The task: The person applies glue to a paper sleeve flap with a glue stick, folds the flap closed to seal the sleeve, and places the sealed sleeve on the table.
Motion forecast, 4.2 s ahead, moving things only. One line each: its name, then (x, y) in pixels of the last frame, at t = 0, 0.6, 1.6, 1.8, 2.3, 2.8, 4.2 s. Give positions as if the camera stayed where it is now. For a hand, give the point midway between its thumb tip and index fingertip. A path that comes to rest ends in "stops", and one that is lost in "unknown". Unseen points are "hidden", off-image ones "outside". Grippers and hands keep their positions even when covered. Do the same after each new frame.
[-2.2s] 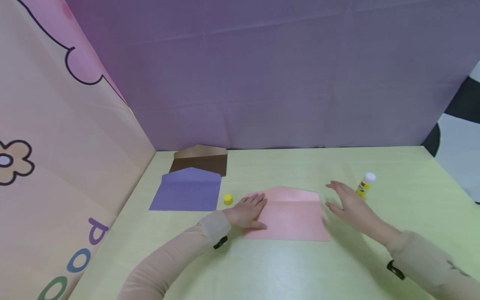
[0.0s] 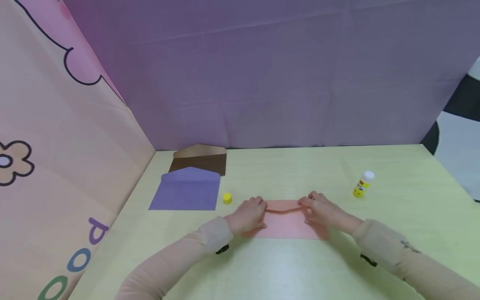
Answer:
pink envelope: (285, 219) (285, 219) (271, 219) (268, 220) (269, 220) (281, 219) (281, 218)
right hand: (303, 212) (303, 214) (274, 217) (270, 218) (270, 222) (281, 224) (288, 219)

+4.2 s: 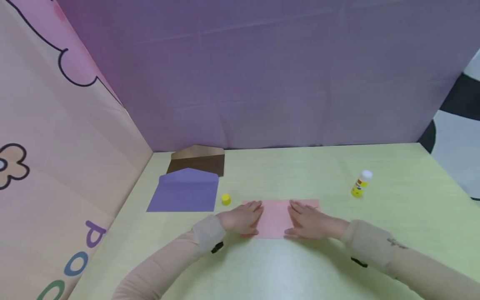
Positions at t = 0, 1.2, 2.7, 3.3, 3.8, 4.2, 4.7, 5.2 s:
pink envelope: (281, 218) (281, 219) (281, 219) (283, 201) (283, 183) (281, 172) (280, 163) hidden
right hand: (287, 219) (285, 227) (309, 236) (307, 216) (302, 195) (300, 181) (296, 170) unknown

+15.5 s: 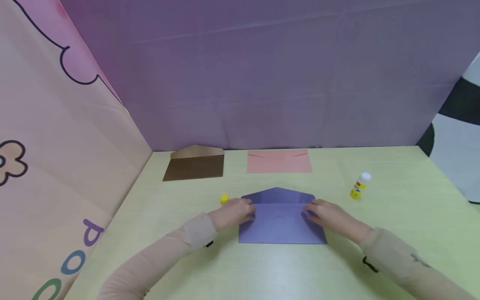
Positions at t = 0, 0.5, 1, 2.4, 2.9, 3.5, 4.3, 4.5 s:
right hand: (308, 215) (304, 213) (302, 212) (338, 201) (365, 195) (366, 189) (360, 186) (360, 186)

